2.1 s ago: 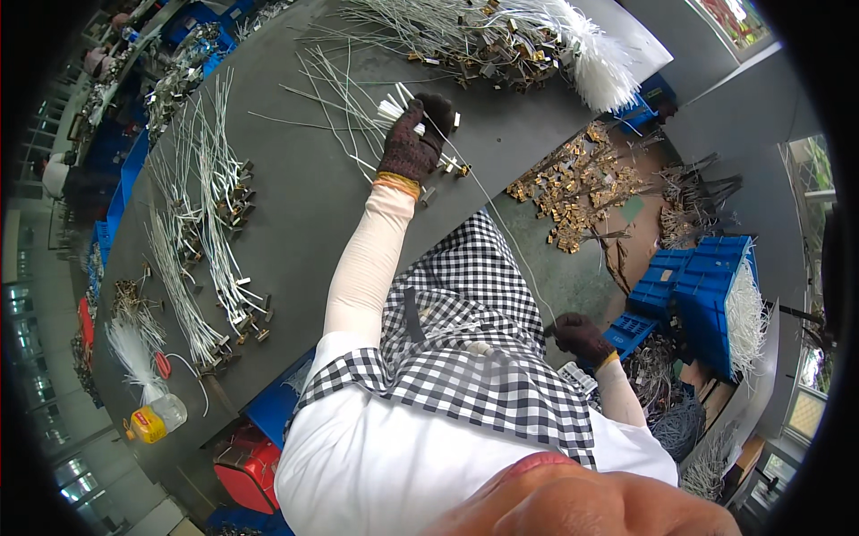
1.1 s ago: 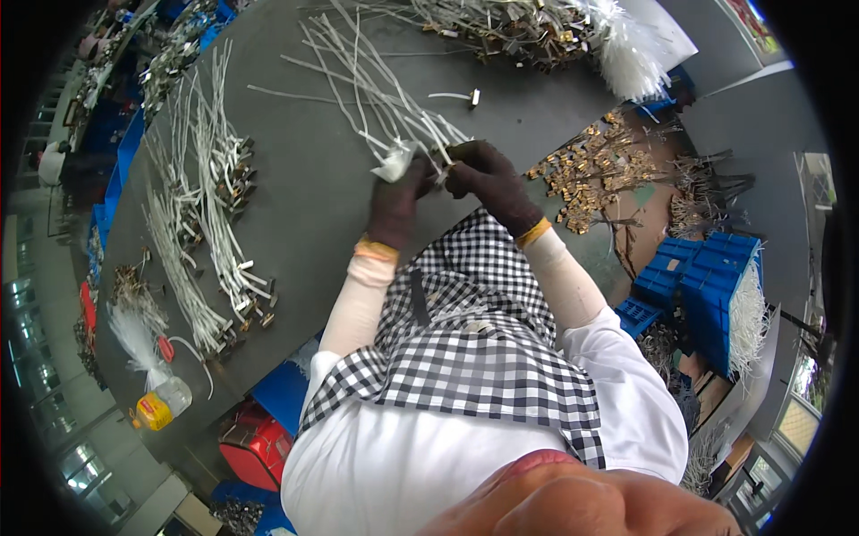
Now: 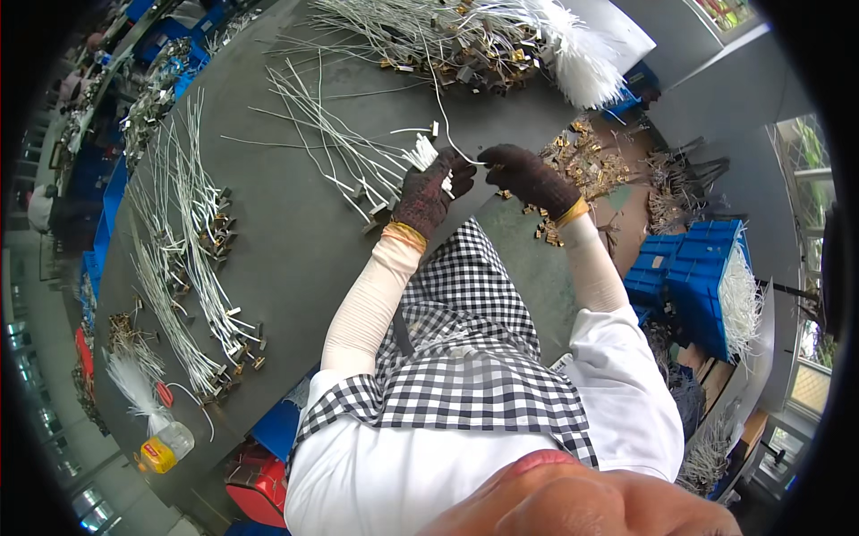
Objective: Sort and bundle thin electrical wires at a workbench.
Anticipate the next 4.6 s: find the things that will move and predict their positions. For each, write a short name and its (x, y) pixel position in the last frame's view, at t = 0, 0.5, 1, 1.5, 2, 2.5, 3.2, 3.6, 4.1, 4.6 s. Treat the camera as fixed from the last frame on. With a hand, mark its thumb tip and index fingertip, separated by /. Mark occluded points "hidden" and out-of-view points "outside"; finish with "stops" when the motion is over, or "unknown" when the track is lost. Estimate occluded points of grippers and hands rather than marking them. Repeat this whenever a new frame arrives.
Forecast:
bunch of short white sleeves: (428, 159) (458, 141) (398, 120) (384, 126) (369, 125) (375, 126) (378, 133) (379, 126) (359, 120) (427, 174)
thin white wire with metal terminal: (438, 91) (485, 167) (485, 224) (480, 226) (478, 228) (476, 228) (471, 227) (473, 225) (476, 227) (437, 169)
left hand: (455, 166)/(457, 152) (480, 141)/(485, 141) (407, 109)/(419, 102) (394, 113)/(410, 108) (376, 112)/(391, 103) (385, 115)/(401, 107) (389, 122)/(404, 114) (387, 114)/(404, 105) (367, 104)/(385, 95) (443, 169)/(463, 169)
right hand: (492, 178)/(482, 159) (521, 267)/(518, 274) (557, 341)/(553, 340) (556, 340)/(553, 340) (560, 338)/(557, 342) (556, 338)/(553, 337) (550, 336)/(546, 335) (548, 327)/(545, 328) (560, 335)/(555, 334) (508, 294)/(502, 287)

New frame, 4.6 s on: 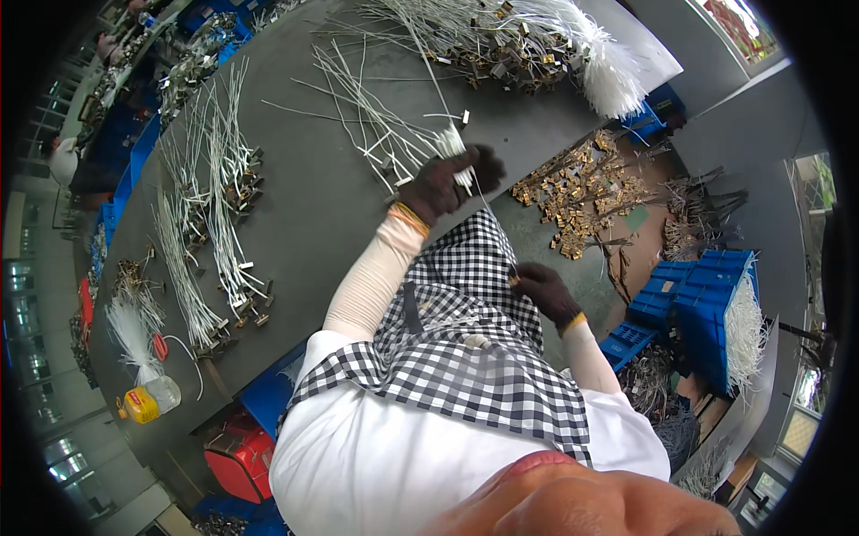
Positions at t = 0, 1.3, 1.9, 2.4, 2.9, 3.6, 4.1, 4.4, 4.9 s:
bunch of short white sleeves: (454, 151) (346, 186) (358, 158) (392, 145) (391, 108) (359, 102) (302, 112) (327, 110) (331, 108)
thin white wire with metal terminal: (463, 150) (388, 117) (392, 113) (392, 113) hidden hidden hidden hidden hidden
thin white wire with metal terminal: hidden hidden hidden hidden (489, 172) (475, 180) (440, 165) (466, 184) (470, 184)
left hand: (469, 149)/(488, 151) (358, 178)/(367, 173) (371, 148)/(381, 144) (411, 137)/(420, 134) (405, 99)/(415, 94) (370, 91)/(379, 85) (361, 85)/(366, 78) (333, 92)/(341, 86) (338, 93)/(346, 87)
right hand: (518, 282)/(512, 275) (392, 135)/(386, 129) (524, 39)/(515, 23) (542, 63)/(541, 61) (543, 276)/(537, 274) (549, 313)/(542, 315) (560, 318)/(550, 311) (552, 320)/(543, 314) (554, 323)/(544, 316)

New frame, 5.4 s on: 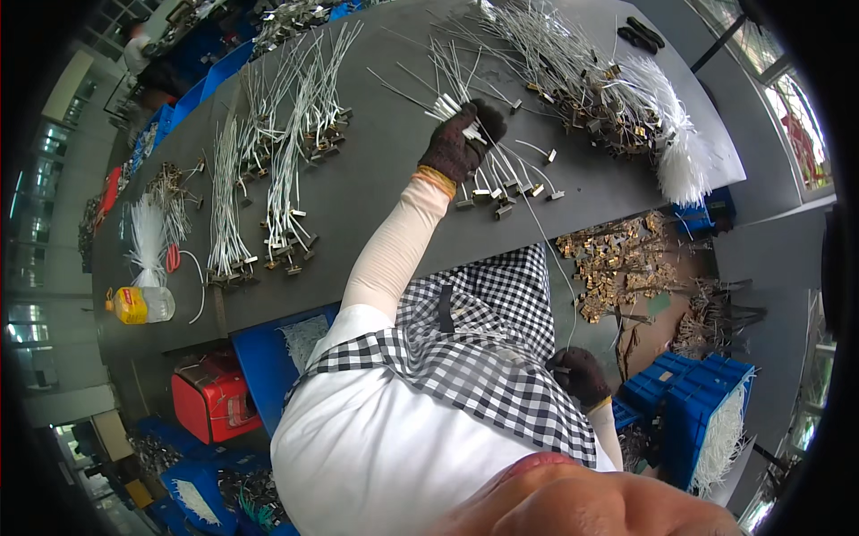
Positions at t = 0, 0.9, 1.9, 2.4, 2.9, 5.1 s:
bunch of short white sleeves: (455, 115) (488, 183) (494, 166) (577, 189) (587, 189) (503, 175)
thin white wire with metal terminal: (540, 225) (498, 160) hidden hidden hidden hidden
thin white wire with metal terminal: hidden hidden hidden (629, 135) (593, 244) (505, 134)
left hand: (470, 106)/(478, 104) (509, 189)/(520, 195) (510, 172)/(519, 177) (594, 199)/(592, 200) (595, 209)/(607, 199) (526, 198)/(537, 191)
right hand: (565, 363)/(559, 362) (536, 256)/(514, 261) (617, 147)/(627, 149) (614, 218)/(610, 217) (552, 370)/(551, 372) (538, 233)/(540, 219)

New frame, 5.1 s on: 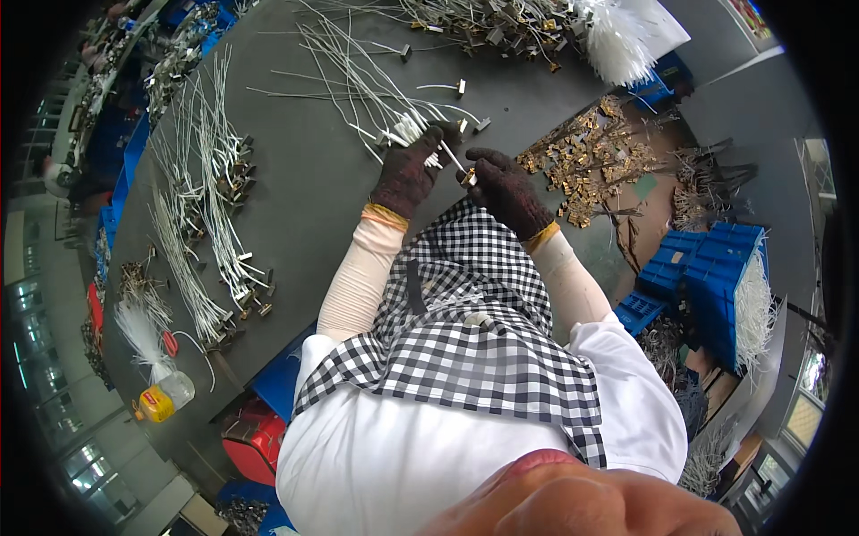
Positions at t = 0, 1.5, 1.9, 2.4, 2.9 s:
bunch of short white sleeves: (412, 135) (449, 80) (384, 84) (404, 100) (439, 164)
thin white wire with metal terminal: hidden (540, 180) (498, 182) (495, 171) (406, 96)
left hand: (446, 149)/(456, 136) (485, 89)/(490, 77) (392, 67)/(405, 60) (413, 86)/(428, 80) (466, 187)/(475, 164)
right hand: (474, 179)/(470, 164) (563, 319)/(557, 309) (558, 317)/(551, 306) (547, 302)/(540, 292) (471, 188)/(478, 158)

